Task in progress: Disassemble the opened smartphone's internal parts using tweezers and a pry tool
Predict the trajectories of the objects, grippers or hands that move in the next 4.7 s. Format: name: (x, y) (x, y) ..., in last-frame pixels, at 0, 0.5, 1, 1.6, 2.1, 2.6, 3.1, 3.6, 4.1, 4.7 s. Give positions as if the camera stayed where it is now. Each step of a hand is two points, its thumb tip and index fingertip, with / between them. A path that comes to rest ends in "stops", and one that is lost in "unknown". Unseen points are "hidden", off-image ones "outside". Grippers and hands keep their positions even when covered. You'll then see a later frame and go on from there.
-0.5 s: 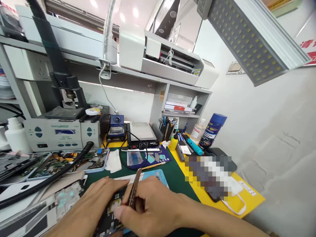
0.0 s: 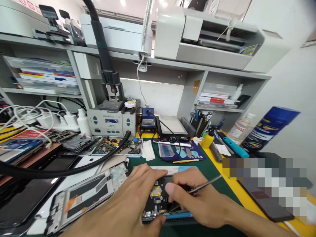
metal tweezers: (197, 190) (204, 196) (204, 194) (202, 191) (203, 190) (200, 194) (203, 195) (204, 199) (205, 192) (209, 192)
left hand: (155, 211)/(169, 174) (152, 219)/(168, 175) (163, 217)/(169, 172) (160, 217)/(169, 174) (152, 215)/(170, 172) (153, 217)/(172, 175) (150, 219)/(170, 177) (154, 216)/(169, 177) (154, 216)/(171, 176) (152, 218)/(171, 182)
right hand: (168, 184)/(185, 204) (175, 179)/(184, 209) (175, 177)/(182, 210) (175, 179)/(185, 209) (177, 170)/(181, 203) (175, 176)/(181, 204) (176, 176)/(180, 205) (176, 179)/(179, 210) (180, 171)/(183, 204) (184, 170)/(185, 205)

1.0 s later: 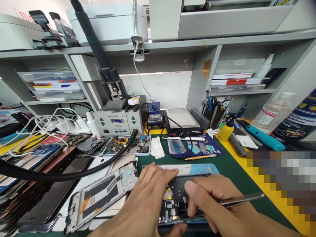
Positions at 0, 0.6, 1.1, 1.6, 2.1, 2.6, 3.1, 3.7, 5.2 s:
metal tweezers: (225, 205) (222, 202) (223, 199) (220, 203) (224, 206) (225, 212) (227, 202) (232, 204) (231, 212)
left hand: (176, 222)/(180, 173) (172, 222)/(180, 175) (163, 219)/(180, 174) (165, 222)/(183, 177) (161, 225)/(181, 179) (166, 222)/(180, 179) (165, 221)/(182, 177) (163, 225)/(183, 184) (165, 218)/(181, 174)
right hand: (186, 182)/(197, 221) (185, 184)/(201, 222) (187, 174)/(195, 212) (185, 180)/(195, 213) (187, 181)/(195, 216) (186, 186)/(193, 221) (191, 175)/(198, 213) (196, 175)/(201, 215) (200, 185)/(199, 218)

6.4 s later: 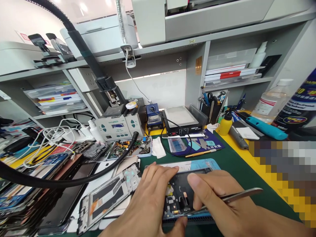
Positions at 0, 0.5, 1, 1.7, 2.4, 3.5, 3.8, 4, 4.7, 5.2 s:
left hand: (169, 217)/(179, 171) (172, 213)/(180, 169) (172, 213)/(181, 171) (172, 211)/(182, 171) (173, 212)/(182, 171) (167, 211)/(183, 173) (167, 215)/(184, 175) (168, 214)/(182, 174) (166, 212)/(181, 174) (162, 211)/(180, 173)
right hand: (194, 176)/(200, 208) (193, 177)/(199, 208) (182, 187)/(209, 210) (184, 179)/(205, 205) (184, 180)/(205, 206) (182, 190)/(212, 212) (182, 190)/(213, 213) (183, 190)/(211, 214) stops

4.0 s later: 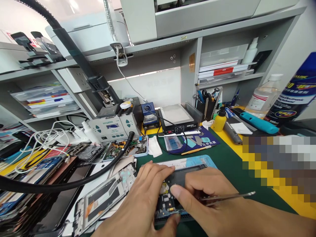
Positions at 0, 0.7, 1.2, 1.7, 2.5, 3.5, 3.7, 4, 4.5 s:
left hand: (163, 212)/(176, 171) (161, 210)/(175, 171) (158, 210)/(174, 171) (160, 217)/(171, 174) (158, 216)/(171, 172) (163, 212)/(175, 172) (163, 212)/(175, 173) (164, 212)/(175, 171) (162, 214)/(175, 173)
right hand: (177, 188)/(204, 209) (177, 185)/(205, 207) (178, 186)/(206, 208) (177, 184)/(204, 205) (178, 186)/(205, 208) (169, 195)/(196, 212) (172, 191)/(198, 212) (178, 186)/(203, 206) (177, 185)/(203, 207)

